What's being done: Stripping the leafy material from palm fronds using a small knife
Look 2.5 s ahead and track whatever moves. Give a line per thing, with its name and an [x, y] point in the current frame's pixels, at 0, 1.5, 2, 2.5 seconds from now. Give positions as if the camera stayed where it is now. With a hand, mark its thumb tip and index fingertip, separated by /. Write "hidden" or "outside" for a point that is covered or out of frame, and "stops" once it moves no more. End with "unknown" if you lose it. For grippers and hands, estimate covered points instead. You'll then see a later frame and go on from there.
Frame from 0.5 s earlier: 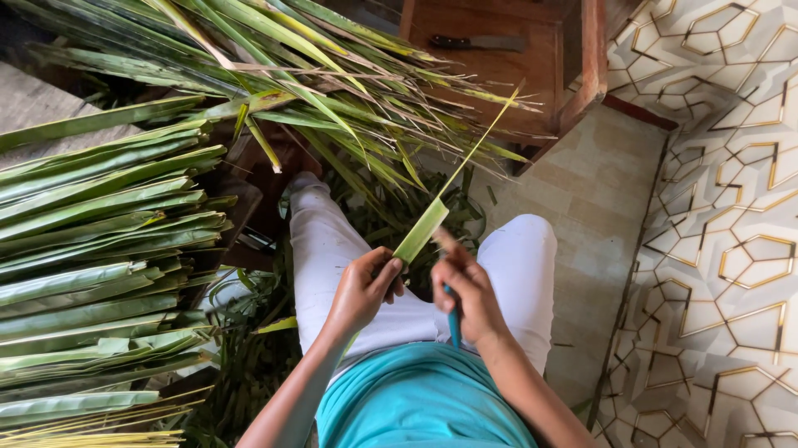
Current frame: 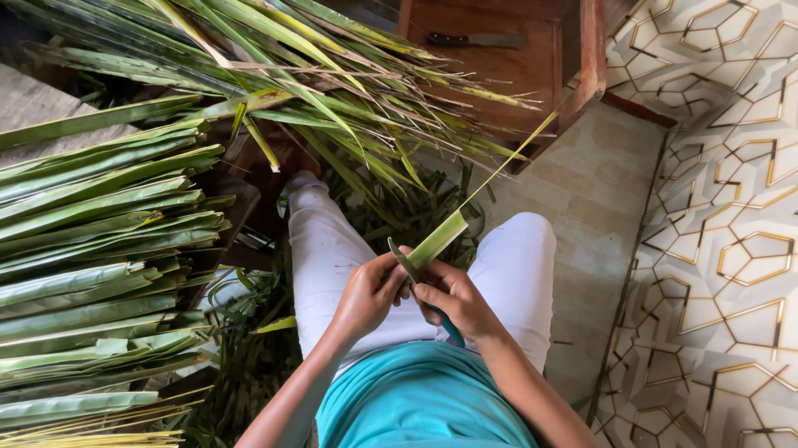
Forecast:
small knife with teal handle: [425, 292] [475, 249] [456, 271] [438, 293]
green palm leaflet with thin midrib: [430, 246] [407, 261] stops
left hand: [409, 266]/[413, 282] [389, 288]/[398, 274] [384, 279]/[393, 256] [396, 273]/[405, 275]
right hand: [415, 284]/[410, 278] [471, 234]/[466, 206] [446, 250]/[436, 239] [428, 277]/[419, 250]

